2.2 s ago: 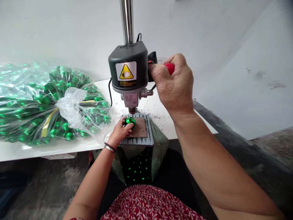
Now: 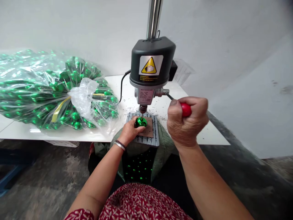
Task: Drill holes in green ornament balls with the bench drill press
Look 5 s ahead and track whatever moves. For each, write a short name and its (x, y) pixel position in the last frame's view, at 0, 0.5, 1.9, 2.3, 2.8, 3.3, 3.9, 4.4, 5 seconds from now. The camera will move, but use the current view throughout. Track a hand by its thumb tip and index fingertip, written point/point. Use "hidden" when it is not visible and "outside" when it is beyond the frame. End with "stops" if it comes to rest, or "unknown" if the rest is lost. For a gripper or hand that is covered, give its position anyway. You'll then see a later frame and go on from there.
drill press lever with red knob: (185, 109) (186, 108) (198, 64) (198, 64) (197, 64) (197, 64) (197, 65) (197, 68) (192, 95)
green ornament ball: hidden hidden hidden (104, 124) (128, 125) (136, 121) (140, 122) stops
left hand: (143, 128)/(142, 120) (144, 128)/(141, 120) (119, 116)/(114, 110) (110, 126)/(99, 118) (131, 126)/(125, 120) (140, 125)/(137, 116) (142, 128)/(141, 118) stops
right hand: (174, 101)/(176, 104) (176, 98)/(178, 102) (179, 57)/(188, 68) (179, 60)/(188, 69) (177, 59)/(189, 68) (178, 58)/(193, 68) (176, 60)/(191, 68) (177, 61)/(190, 70) (176, 85)/(184, 94)

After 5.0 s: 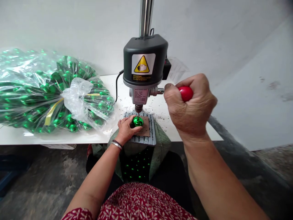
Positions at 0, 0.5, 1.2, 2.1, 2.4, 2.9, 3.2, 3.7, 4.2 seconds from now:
drill press lever with red knob: (185, 94) (179, 108) (187, 61) (188, 60) (187, 61) (188, 62) stops
green ornament ball: hidden hidden hidden hidden (99, 123) (122, 128) (117, 126) (121, 125) (121, 125)
left hand: (140, 128)/(137, 118) (141, 128)/(137, 118) (139, 129)/(137, 119) (106, 119)/(105, 111) (104, 123)/(100, 117) (127, 132)/(120, 121) (121, 129)/(118, 119) (125, 127)/(124, 121) (124, 123)/(123, 120)
right hand: (169, 84)/(178, 93) (168, 100)/(171, 104) (171, 59)/(179, 67) (173, 52)/(178, 65) (172, 51)/(179, 65) (171, 59)/(182, 66) (171, 59)/(181, 66) (171, 59)/(183, 66) (170, 59)/(180, 66)

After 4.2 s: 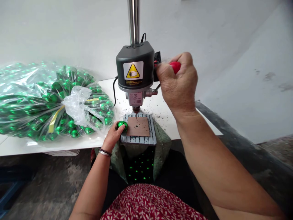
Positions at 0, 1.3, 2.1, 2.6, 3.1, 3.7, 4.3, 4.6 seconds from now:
drill press lever with red knob: (175, 67) (171, 55) (175, 61) (175, 94) (172, 104) (174, 95) (175, 64) (175, 65)
green ornament ball: (122, 127) (134, 123) (136, 124) (137, 124) (137, 124) (137, 124) (139, 152) hidden
left hand: (124, 125)/(123, 122) (136, 126)/(135, 118) (139, 129)/(137, 118) (139, 130)/(136, 118) (139, 130)/(136, 119) (140, 129)/(137, 121) (132, 146)/(133, 132) (99, 125)/(102, 123)
right hand: (159, 64)/(169, 69) (158, 52)/(171, 59) (160, 57)/(171, 64) (165, 92)/(167, 95) (161, 98)/(164, 100) (162, 89)/(166, 93) (160, 65)/(166, 71) (162, 64)/(166, 71)

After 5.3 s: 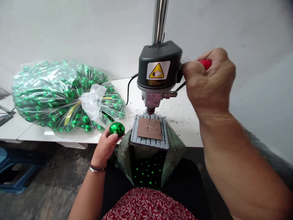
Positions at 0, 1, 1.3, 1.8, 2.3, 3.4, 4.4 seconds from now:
drill press lever with red knob: (206, 64) (205, 63) (204, 63) (204, 63) (201, 54) (200, 99) (191, 119)
green ornament ball: (117, 130) (134, 124) (141, 123) (144, 123) (148, 125) stops
left hand: (117, 132)/(117, 125) (137, 126)/(135, 119) (145, 124)/(140, 117) (148, 127)/(143, 118) (150, 131)/(149, 120) stops
right hand: (189, 63)/(195, 69) (187, 63)/(196, 68) (187, 63)/(196, 68) (187, 63)/(198, 67) (186, 53)/(198, 60) (183, 92)/(191, 96) (178, 112)/(181, 113)

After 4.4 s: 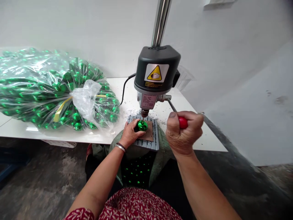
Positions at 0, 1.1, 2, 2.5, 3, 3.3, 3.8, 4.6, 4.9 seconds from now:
drill press lever with red knob: (182, 123) (199, 71) (200, 71) (199, 71) (198, 71) (199, 71) (198, 70) (198, 76) (198, 85)
green ornament ball: (141, 126) (132, 171) hidden hidden hidden hidden hidden hidden hidden
green ornament ball: hidden hidden (104, 126) (128, 132) (130, 129) (135, 124) (139, 124) (140, 126) (141, 126)
left hand: (144, 132)/(142, 120) (107, 128)/(108, 124) (104, 126)/(104, 119) (127, 130)/(128, 126) (133, 128)/(128, 124) (138, 125)/(133, 119) (141, 129)/(137, 119) (142, 132)/(140, 121) (142, 132)/(140, 120)
right hand: (171, 116)/(174, 117) (183, 66)/(189, 75) (182, 70)/(191, 75) (179, 69)/(191, 74) (181, 67)/(192, 75) (181, 67)/(193, 74) (180, 67)/(192, 72) (180, 72)/(190, 76) (180, 78)/(189, 84)

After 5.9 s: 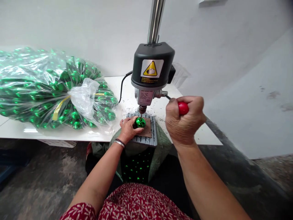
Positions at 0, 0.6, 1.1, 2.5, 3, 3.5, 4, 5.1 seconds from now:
drill press lever with red knob: (183, 108) (188, 94) (190, 58) stops
clear plastic bag of green balls: (58, 92) (58, 92) (58, 92) (51, 83) (56, 87) (63, 89) stops
green ornament ball: (140, 123) (140, 123) (127, 130) hidden hidden hidden hidden hidden
green ornament ball: hidden hidden hidden hidden hidden hidden (122, 124) (139, 123)
left hand: (142, 129)/(139, 119) (142, 129)/(139, 119) (129, 135)/(122, 121) (69, 108)/(72, 110) (95, 119)/(99, 116) (111, 127)/(109, 117) (119, 123)/(119, 116) (140, 129)/(139, 117)
right hand: (173, 100)/(175, 104) (176, 86)/(179, 91) (177, 56)/(183, 66) (177, 56)/(183, 66) (177, 58)/(183, 66) (177, 57)/(182, 66) (176, 57)/(184, 65) (177, 56)/(188, 63)

